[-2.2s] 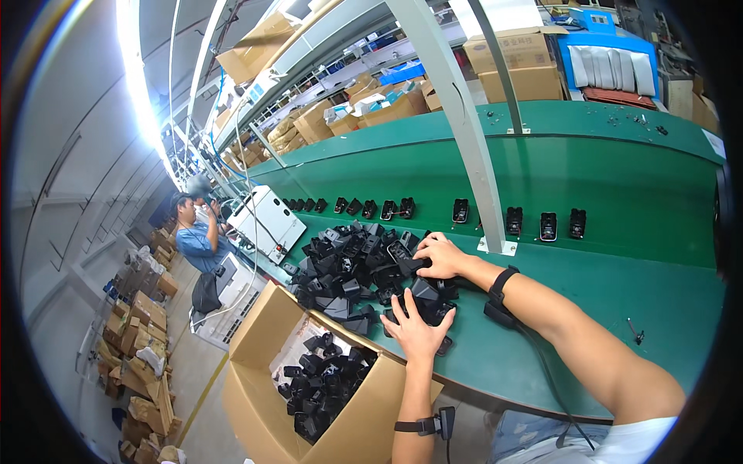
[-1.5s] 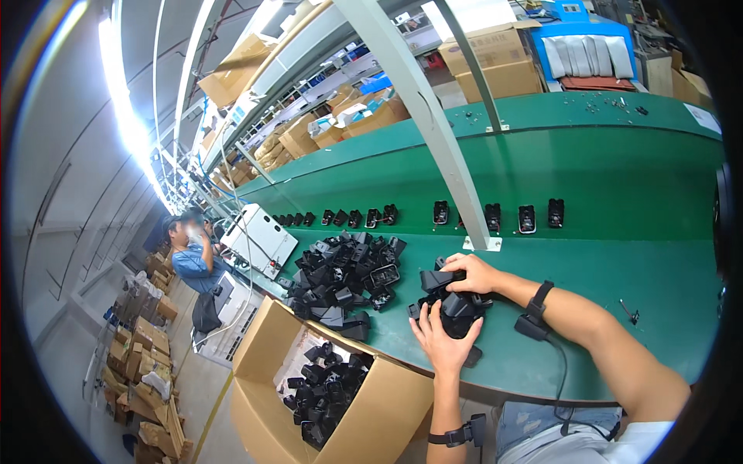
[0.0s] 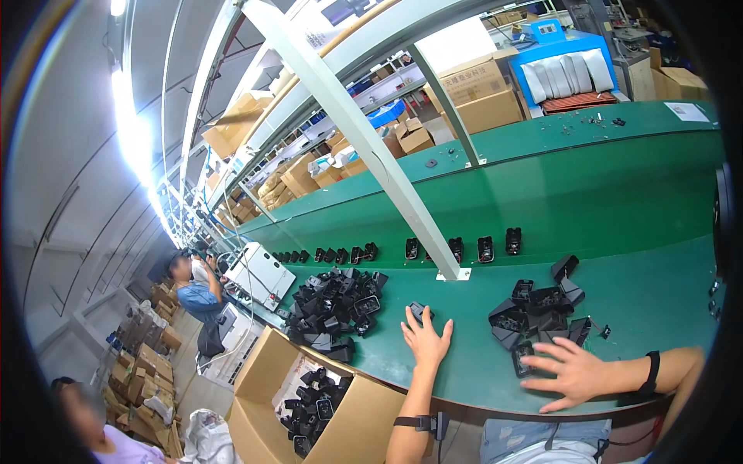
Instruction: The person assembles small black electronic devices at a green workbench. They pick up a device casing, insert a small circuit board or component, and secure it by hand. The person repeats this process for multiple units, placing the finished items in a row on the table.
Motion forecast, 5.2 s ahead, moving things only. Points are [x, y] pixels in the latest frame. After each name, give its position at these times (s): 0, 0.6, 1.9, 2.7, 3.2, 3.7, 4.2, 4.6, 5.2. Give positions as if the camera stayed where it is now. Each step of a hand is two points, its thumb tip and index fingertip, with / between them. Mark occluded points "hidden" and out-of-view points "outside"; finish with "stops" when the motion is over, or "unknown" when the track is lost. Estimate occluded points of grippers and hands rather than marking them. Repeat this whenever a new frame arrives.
black plastic casing: [418, 312] [420, 309] [579, 278] [576, 300] [593, 315] [597, 320] [596, 328] [600, 323] [609, 305]
left hand: [449, 323]/[426, 310] [428, 311]/[409, 296] [585, 278]/[583, 249] [586, 300]/[588, 281] [600, 318]/[606, 294] [603, 325]/[610, 304] [599, 331]/[605, 306] [603, 329]/[608, 302] [611, 309]/[614, 290]
right hand: [541, 410]/[527, 385] [576, 327]/[572, 318] [588, 308]/[585, 293] [653, 337]/[664, 292] [612, 371]/[615, 344] [608, 376]/[609, 365] [620, 357]/[622, 346] [636, 333]/[634, 330] unknown

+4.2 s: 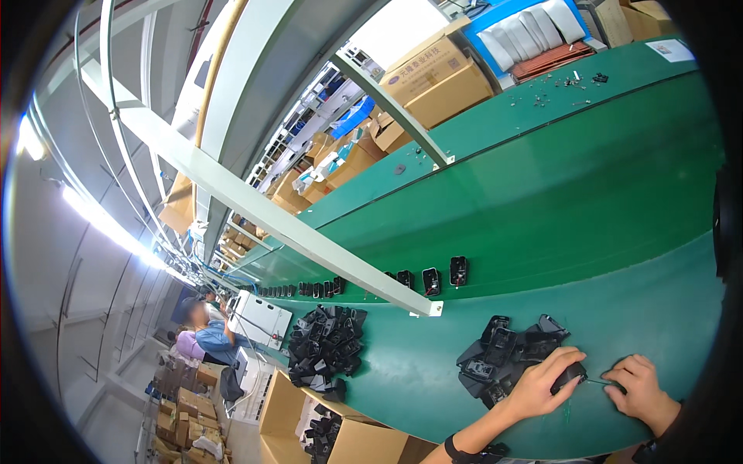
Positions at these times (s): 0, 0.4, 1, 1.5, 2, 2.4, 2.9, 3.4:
black plastic casing: [568, 377] [572, 372] [583, 352] [566, 357] [550, 361] [562, 367] [568, 374] [563, 380]
small wired circuit board: hidden hidden hidden [665, 313] [593, 339] [592, 358] [590, 364] [586, 370]
left hand: [572, 378]/[579, 353] [576, 377]/[582, 350] [586, 356]/[589, 336] [577, 354]/[579, 335] [561, 360]/[561, 333] [578, 366]/[574, 338] [585, 380]/[582, 354] [579, 379]/[577, 363]
right hand: [606, 390]/[607, 381] [624, 365]/[622, 361] unknown

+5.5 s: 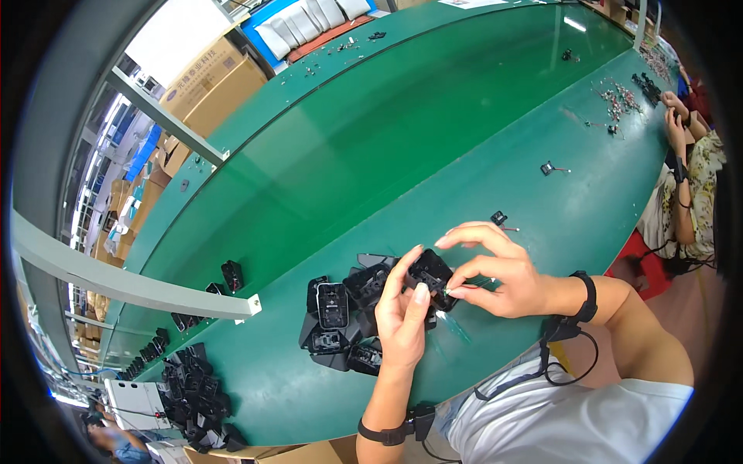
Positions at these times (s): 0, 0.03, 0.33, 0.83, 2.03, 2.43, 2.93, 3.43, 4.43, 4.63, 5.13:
black plastic casing: [433, 280] [433, 281] [442, 280] [438, 285] [252, 265] [236, 280] stops
black plastic casing: hidden hidden hidden hidden [377, 357] [378, 360] [360, 387] [399, 297] [412, 293] stops
small wired circuit board: hidden hidden [491, 233] [491, 233] [491, 233] [491, 233] [491, 234] [446, 238] [437, 298] [423, 309] [426, 308]
small wired circuit board: [498, 217] [498, 217] [498, 217] [498, 217] [498, 217] [498, 217] [498, 223] [480, 217] [440, 203] stops
left hand: [426, 289]/[417, 250] [429, 289]/[418, 252] [432, 290]/[421, 260] [434, 291]/[420, 260] [395, 375]/[372, 372] [405, 364]/[361, 359] [389, 389]/[338, 374] [436, 317]/[371, 263] [442, 306]/[392, 263] [447, 310]/[394, 266] [442, 305]/[392, 265]
right hand: [455, 294]/[458, 286] [455, 294]/[459, 285] [456, 298]/[459, 289] [455, 314]/[447, 303] [280, 269]/[273, 248] [418, 222]/[405, 204] [506, 227]/[490, 220] [450, 239]/[437, 232] [449, 290]/[443, 284] [434, 305]/[430, 298] [436, 305]/[435, 295]

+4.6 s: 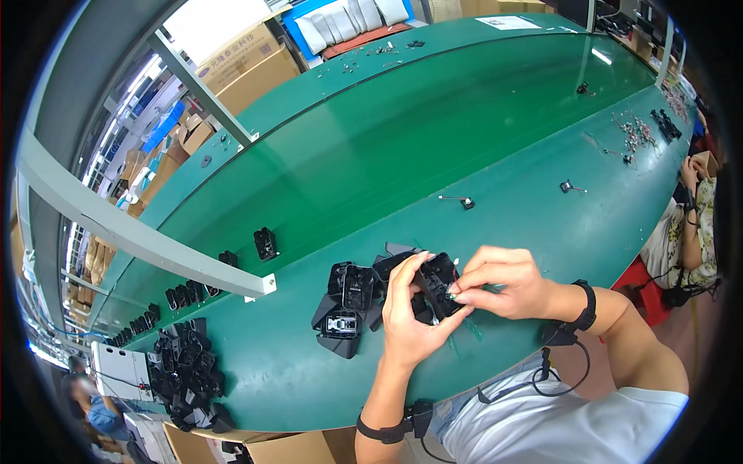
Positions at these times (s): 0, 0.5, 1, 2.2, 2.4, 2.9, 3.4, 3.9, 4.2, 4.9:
black plastic casing: [440, 285] [441, 285] [442, 283] [453, 298] [451, 301] [453, 286] [290, 250] [280, 241] stops
black plastic casing: hidden hidden hidden hidden hidden [360, 286] [360, 286] [340, 279] [336, 284] [386, 285]
left hand: [468, 302]/[425, 253] [463, 297]/[423, 251] [461, 296]/[424, 254] [471, 325]/[428, 261] [466, 323]/[426, 264] [462, 299]/[441, 265] [394, 275]/[352, 257] [376, 278]/[355, 258] [366, 283]/[343, 258] [404, 287]/[375, 248]
right hand: [460, 293]/[458, 286] [461, 293]/[462, 284] [459, 296]/[473, 291] [454, 313]/[451, 312] [455, 315]/[441, 311] [477, 271]/[446, 281] [350, 260]/[346, 235] [306, 255]/[301, 231] [315, 244]/[309, 225] [478, 201]/[470, 183]

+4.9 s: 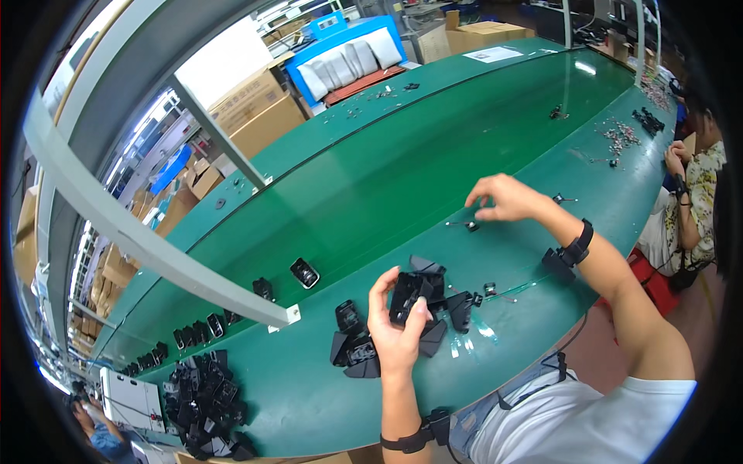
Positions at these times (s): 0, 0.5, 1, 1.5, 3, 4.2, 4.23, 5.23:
black plastic casing: [407, 298] [437, 297] [451, 289] [460, 295] [461, 287] [452, 280] [453, 281] [465, 283]
small wired circuit board: [471, 225] [470, 246] [475, 262] [477, 288] [469, 298] hidden hidden hidden
left hand: [423, 299]/[394, 268] [446, 316]/[421, 259] [472, 316]/[426, 263] [480, 314]/[437, 267] [486, 312]/[442, 265] [464, 296]/[441, 273] [463, 295]/[442, 273] [474, 295]/[452, 276]
right hand: [479, 223]/[471, 208] [470, 254]/[459, 245] [480, 266]/[473, 264] [481, 294]/[478, 289] [473, 303]/[477, 297] [474, 270]/[460, 280] [476, 268]/[461, 280] [482, 271]/[467, 287]

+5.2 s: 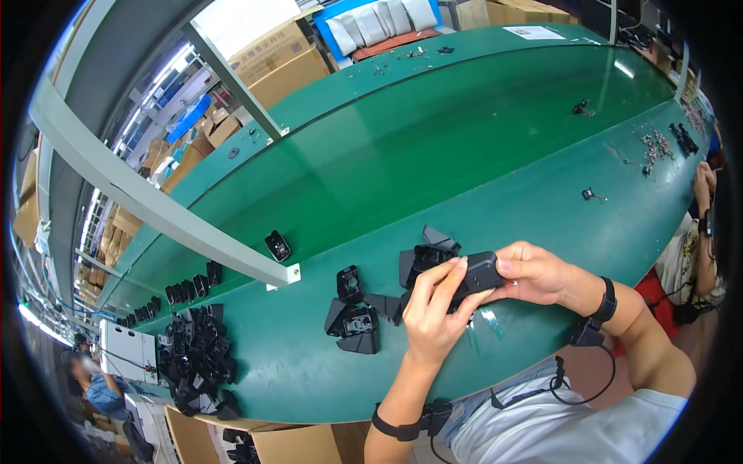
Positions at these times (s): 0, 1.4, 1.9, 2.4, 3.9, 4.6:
black plastic casing: [477, 274] [328, 217] stops
black plastic casing: [427, 259] [428, 257] [413, 273] [437, 289] [450, 293] [456, 282]
small wired circuit board: [587, 194] [587, 194] [587, 194] [562, 212] [483, 267] [479, 284]
left hand: [483, 285]/[463, 262] [448, 271]/[418, 236] [429, 279]/[401, 242] [464, 289]/[428, 259] [473, 294]/[448, 259] [485, 303]/[437, 248]
right hand: [497, 260]/[478, 275] [417, 219]/[404, 199] [540, 220]/[536, 202] [563, 217]/[558, 208] [486, 282]/[459, 262] [478, 296]/[478, 287]

